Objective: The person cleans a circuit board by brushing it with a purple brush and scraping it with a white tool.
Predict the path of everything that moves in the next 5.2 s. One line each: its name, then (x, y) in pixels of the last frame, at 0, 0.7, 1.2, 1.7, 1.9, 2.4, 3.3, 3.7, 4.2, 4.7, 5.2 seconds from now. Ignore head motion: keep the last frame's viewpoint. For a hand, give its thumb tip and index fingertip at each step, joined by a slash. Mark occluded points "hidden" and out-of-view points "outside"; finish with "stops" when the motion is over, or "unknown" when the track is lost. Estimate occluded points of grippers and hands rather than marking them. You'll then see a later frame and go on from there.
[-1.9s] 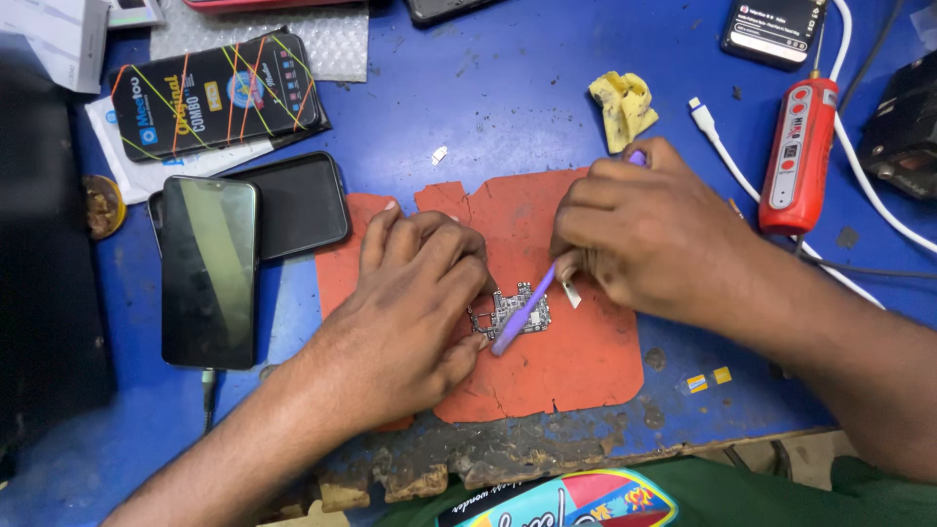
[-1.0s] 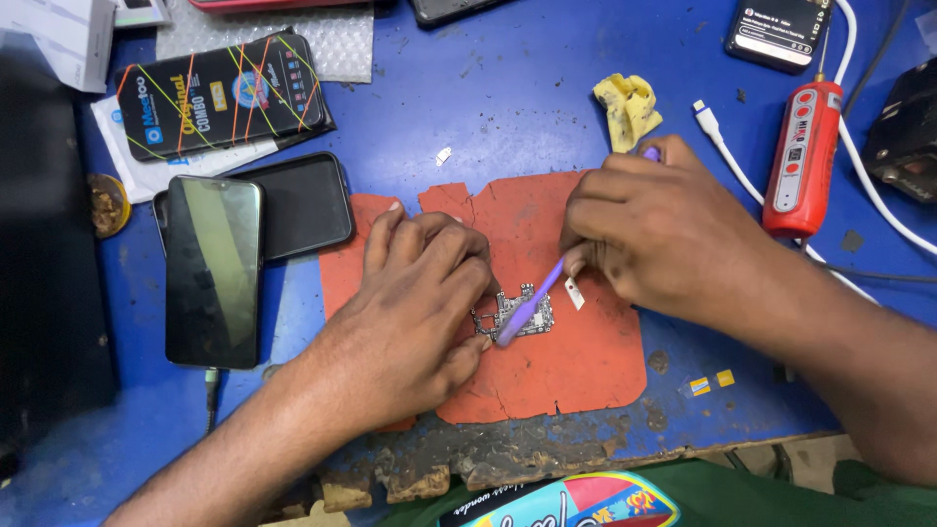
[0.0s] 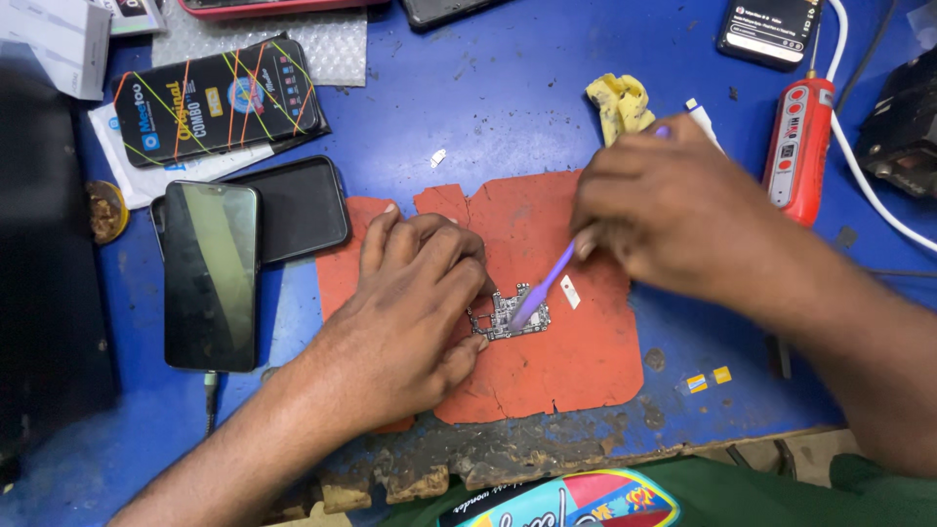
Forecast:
purple brush: (561, 262) (558, 259) (556, 264) (543, 287) (556, 263) (558, 265) (553, 272) (557, 257) (554, 271) (541, 288) (553, 267)
right hand: (598, 241)/(588, 233) (594, 236)/(588, 225) (597, 241)/(587, 233) (573, 268)/(580, 258) (592, 242)/(584, 230) (593, 242)/(583, 234) (586, 253)/(579, 242) (588, 237)/(581, 230) (592, 250)/(582, 239) (583, 269)/(572, 266) (592, 244)/(582, 236)

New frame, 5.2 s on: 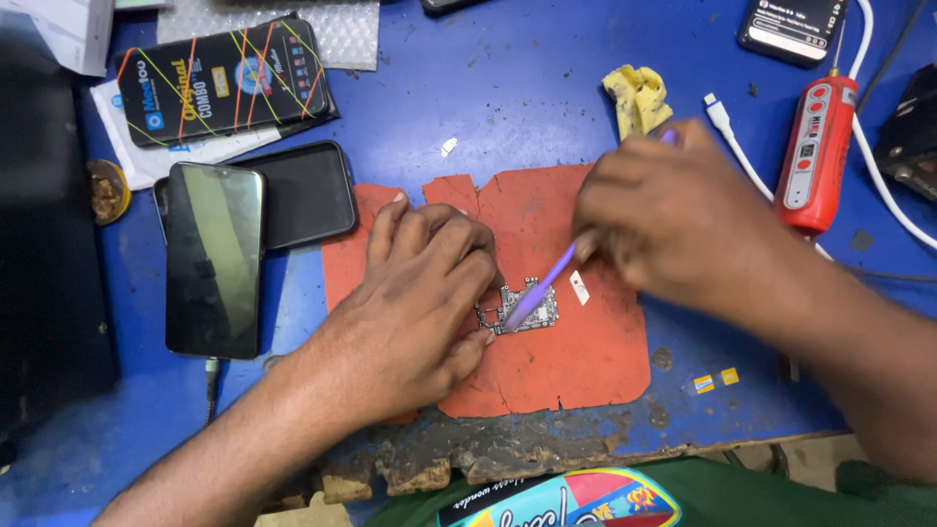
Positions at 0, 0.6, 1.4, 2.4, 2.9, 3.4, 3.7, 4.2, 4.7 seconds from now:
purple brush: (562, 261) (552, 273) (570, 245) (560, 257) (568, 255) (551, 285) (549, 285) (570, 246) (562, 265)
right hand: (603, 238)/(593, 230) (606, 263)/(584, 255) (594, 225)/(597, 212) (599, 241)/(586, 232) (602, 237)/(591, 229) (591, 268)/(583, 260) (583, 270)/(582, 260) (595, 230)/(596, 215) (595, 249)/(591, 238)

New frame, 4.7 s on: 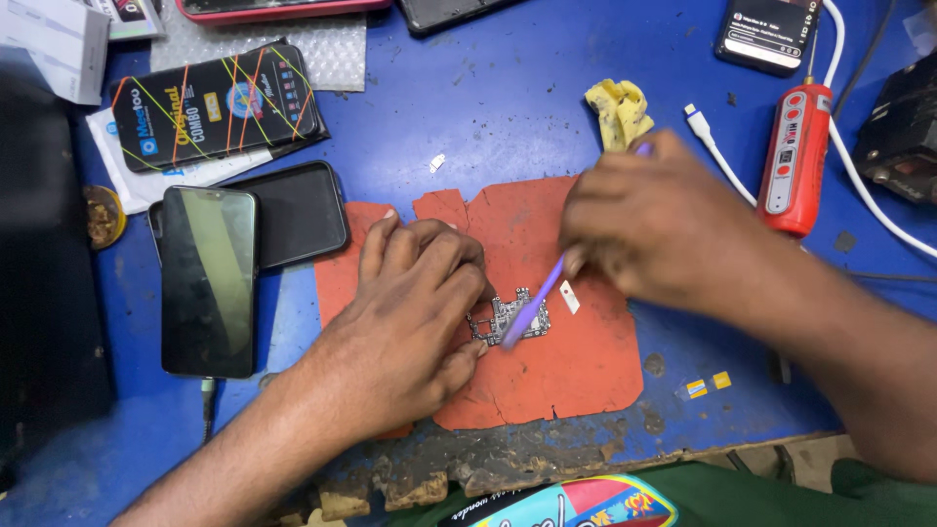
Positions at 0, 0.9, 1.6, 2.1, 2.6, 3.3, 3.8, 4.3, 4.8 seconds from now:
purple brush: (552, 277) (548, 281) (560, 255) (545, 287) (553, 266) (540, 291) (558, 249) (546, 278) (544, 281)
right hand: (584, 260)/(579, 250) (588, 262)/(575, 250) (580, 240)/(583, 227) (588, 272)/(577, 260) (592, 243)/(578, 241) (584, 275)/(570, 267) (582, 229)/(582, 221) (587, 260)/(574, 252) (574, 268)/(576, 257)

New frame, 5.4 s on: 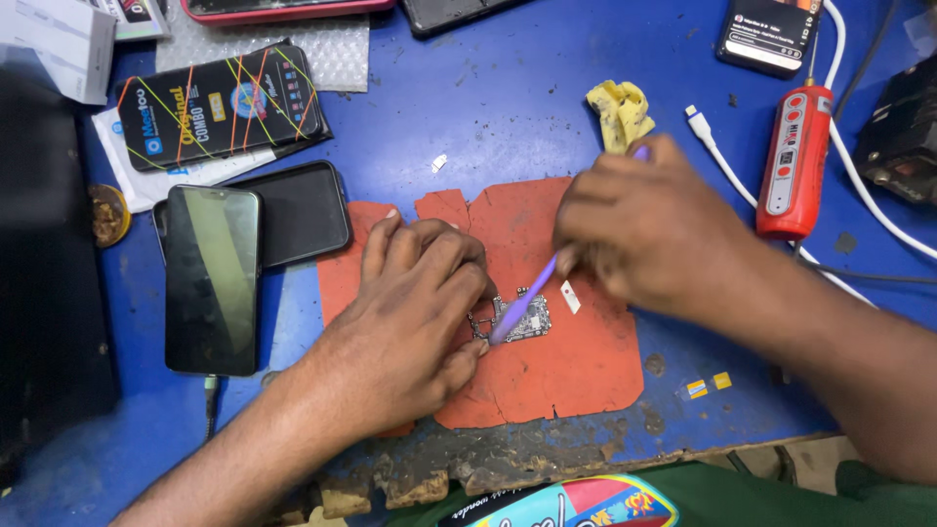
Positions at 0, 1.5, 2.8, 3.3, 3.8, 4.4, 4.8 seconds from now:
purple brush: (545, 274) (550, 271) (541, 291) (556, 259) (556, 258) (558, 264) (548, 271)
right hand: (587, 261)/(572, 248) (588, 255)/(577, 245) (577, 279)/(569, 268) (597, 240)/(579, 234) (590, 241)/(580, 233) (594, 242)/(582, 238) (589, 251)/(576, 245)

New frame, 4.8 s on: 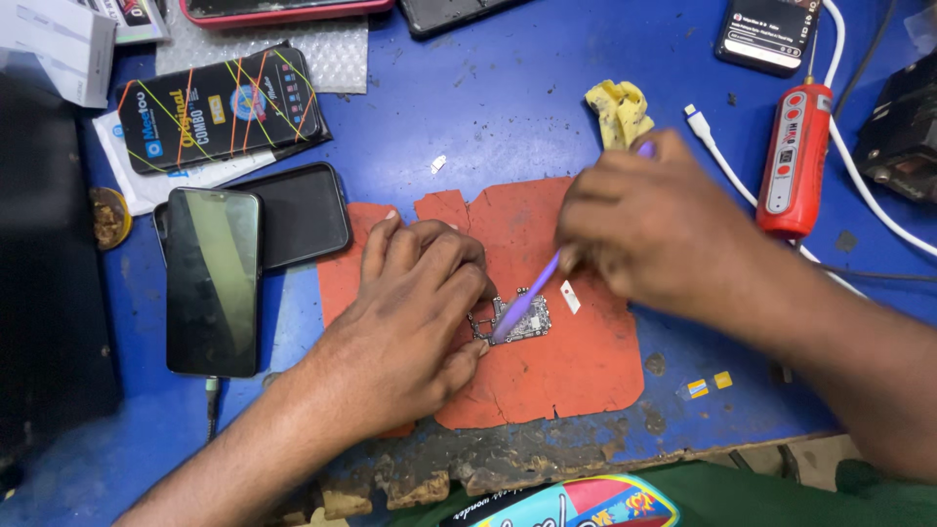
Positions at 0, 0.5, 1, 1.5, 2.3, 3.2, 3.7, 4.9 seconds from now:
purple brush: (548, 271) (548, 274) (543, 277) (559, 247) (548, 283) (543, 284) (546, 273) (550, 265)
right hand: (589, 250)/(575, 245) (580, 253)/(572, 247) (582, 262)/(576, 253) (587, 223)/(584, 219) (587, 273)/(575, 260) (583, 270)/(575, 259) (591, 259)/(578, 251) (593, 247)/(576, 241)

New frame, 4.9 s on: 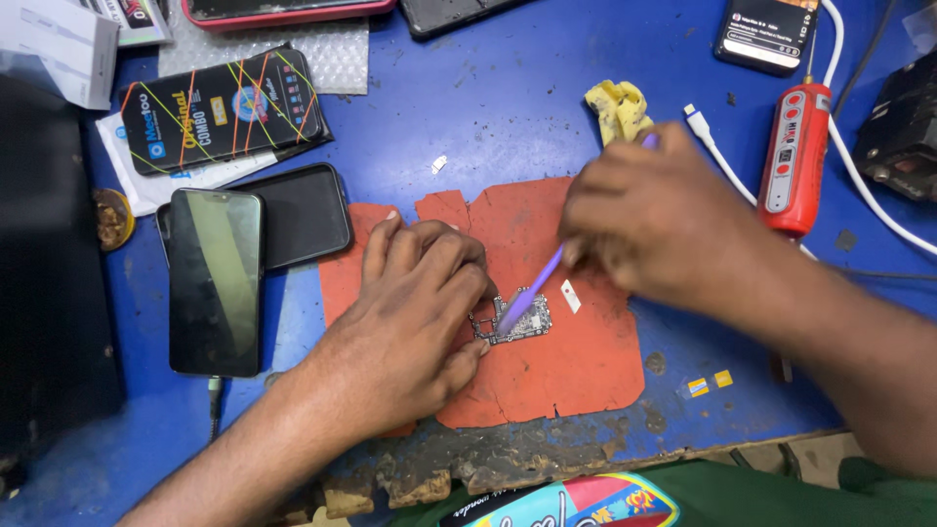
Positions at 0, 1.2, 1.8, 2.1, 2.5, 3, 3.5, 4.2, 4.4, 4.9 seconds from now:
purple brush: (550, 265) (546, 268) (551, 261) (557, 252) (542, 284) (561, 246) (546, 283) (562, 250) (543, 284) (553, 254)
right hand: (594, 247)/(576, 241) (592, 262)/(578, 251) (593, 246)/(577, 236) (585, 233)/(583, 226) (589, 273)/(575, 267) (582, 229)/(585, 219) (586, 274)/(577, 261) (580, 234)/(582, 221) (589, 273)/(576, 263) (596, 234)/(582, 232)

